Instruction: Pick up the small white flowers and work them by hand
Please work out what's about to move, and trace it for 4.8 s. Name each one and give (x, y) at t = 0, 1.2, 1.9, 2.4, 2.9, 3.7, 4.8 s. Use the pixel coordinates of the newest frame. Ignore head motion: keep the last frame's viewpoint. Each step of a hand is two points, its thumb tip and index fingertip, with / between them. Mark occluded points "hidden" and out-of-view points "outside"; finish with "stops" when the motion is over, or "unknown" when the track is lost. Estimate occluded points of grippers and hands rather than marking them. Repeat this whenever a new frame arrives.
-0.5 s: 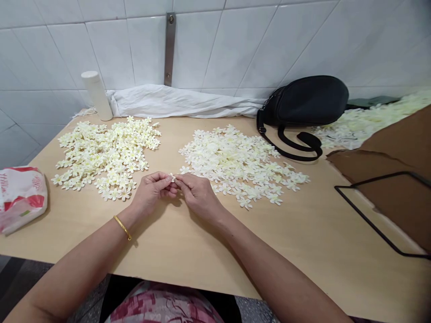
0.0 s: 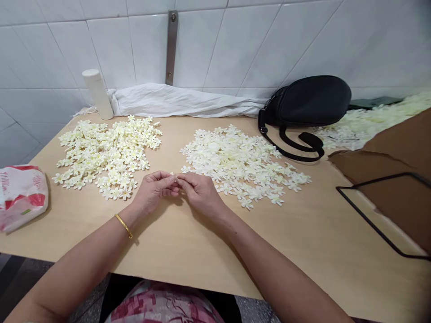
left hand: (176, 178)/(174, 180) (177, 182)/(172, 182) (177, 182)/(173, 180) (176, 181)/(173, 180) (175, 182)/(172, 180) (175, 181)/(171, 182) (170, 180)/(165, 178)
right hand: (179, 180)/(175, 190) (181, 181)/(178, 193) (181, 179)/(178, 190) (180, 179)/(177, 190) (182, 179)/(177, 180) (181, 185)/(172, 189) (192, 169)/(192, 173)

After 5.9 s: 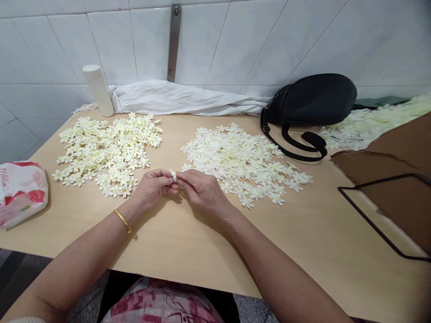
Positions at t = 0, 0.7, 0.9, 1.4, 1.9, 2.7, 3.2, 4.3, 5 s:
small white flower: (174, 176) (173, 176) (173, 176) (166, 168) (168, 168) (174, 171) (181, 177) (176, 177) (174, 179)
left hand: (175, 181)/(172, 178) (175, 182)/(171, 179) (176, 182)/(172, 179) (167, 175)/(162, 173) (168, 172)/(164, 172) (177, 176)/(172, 175) (177, 172)/(178, 178) (181, 180)/(180, 182) (177, 180)/(176, 183)
right hand: (182, 182)/(171, 179) (180, 183)/(173, 183) (180, 184)/(174, 186) (196, 168)/(189, 170) (191, 179)/(176, 173) (181, 179)/(171, 176) (185, 176)/(183, 181) (182, 181)/(173, 185) (181, 181)/(172, 188)

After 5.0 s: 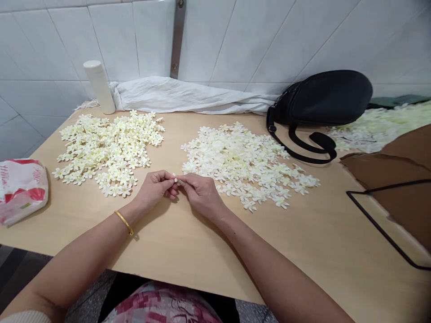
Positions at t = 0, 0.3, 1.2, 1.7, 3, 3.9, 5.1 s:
left hand: (178, 181)/(176, 183) (178, 180)/(177, 183) (177, 180)/(176, 182) (179, 175)/(174, 180) (179, 176)/(177, 182) (178, 177)/(176, 181) (161, 184)/(162, 184)
right hand: (182, 181)/(173, 188) (182, 180)/(172, 184) (185, 177)/(179, 184) (182, 179)/(175, 184) (181, 179)/(177, 185) (182, 176)/(176, 182) (187, 176)/(182, 179)

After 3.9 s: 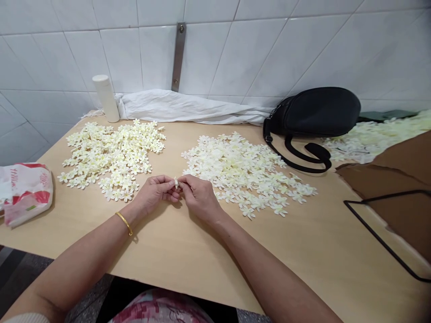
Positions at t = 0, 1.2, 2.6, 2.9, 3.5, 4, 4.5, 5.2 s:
small white flower: (176, 183) (168, 187) (180, 181) (179, 183) (174, 180) (168, 185) stops
left hand: (179, 182)/(177, 187) (162, 189)/(163, 190) (174, 176)/(173, 180) (180, 180)/(175, 188) (176, 180)/(177, 171) (168, 186)/(163, 185) (169, 186)/(166, 182) (165, 175)/(164, 182)
right hand: (182, 182)/(177, 188) (187, 182)/(182, 185) (182, 179)/(184, 185) (181, 179)/(184, 187) (186, 183)/(177, 187) (195, 177)/(193, 181) (184, 180)/(185, 166) (228, 149)/(200, 148)

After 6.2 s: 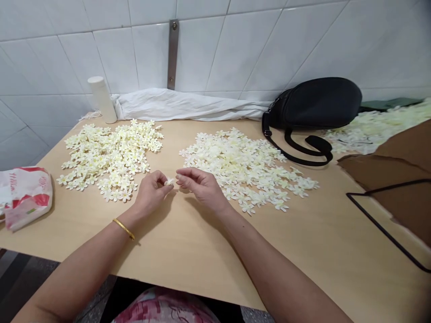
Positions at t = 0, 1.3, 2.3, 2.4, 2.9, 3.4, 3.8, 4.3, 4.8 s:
right hand: (179, 177)/(178, 176) (183, 175)/(177, 176) (186, 175)/(181, 177) (185, 177)/(180, 181) (190, 175)/(186, 183) (186, 177)/(182, 179) (188, 178)/(186, 187) (191, 175)/(189, 183) (186, 179)/(180, 188)

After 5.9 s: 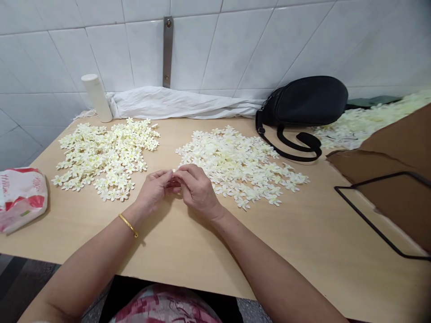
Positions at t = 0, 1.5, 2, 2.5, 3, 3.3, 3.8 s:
left hand: (177, 170)/(179, 176) (178, 179)/(179, 181) (179, 181)/(182, 185) (179, 180)/(182, 185) (177, 183)/(179, 185) (177, 184)/(178, 187) (175, 177)/(174, 179)
right hand: (183, 179)/(173, 179) (182, 179)/(176, 186) (182, 180)/(175, 185) (183, 180)/(176, 186) (183, 181)/(177, 189) (182, 182)/(175, 188) (186, 171)/(182, 175)

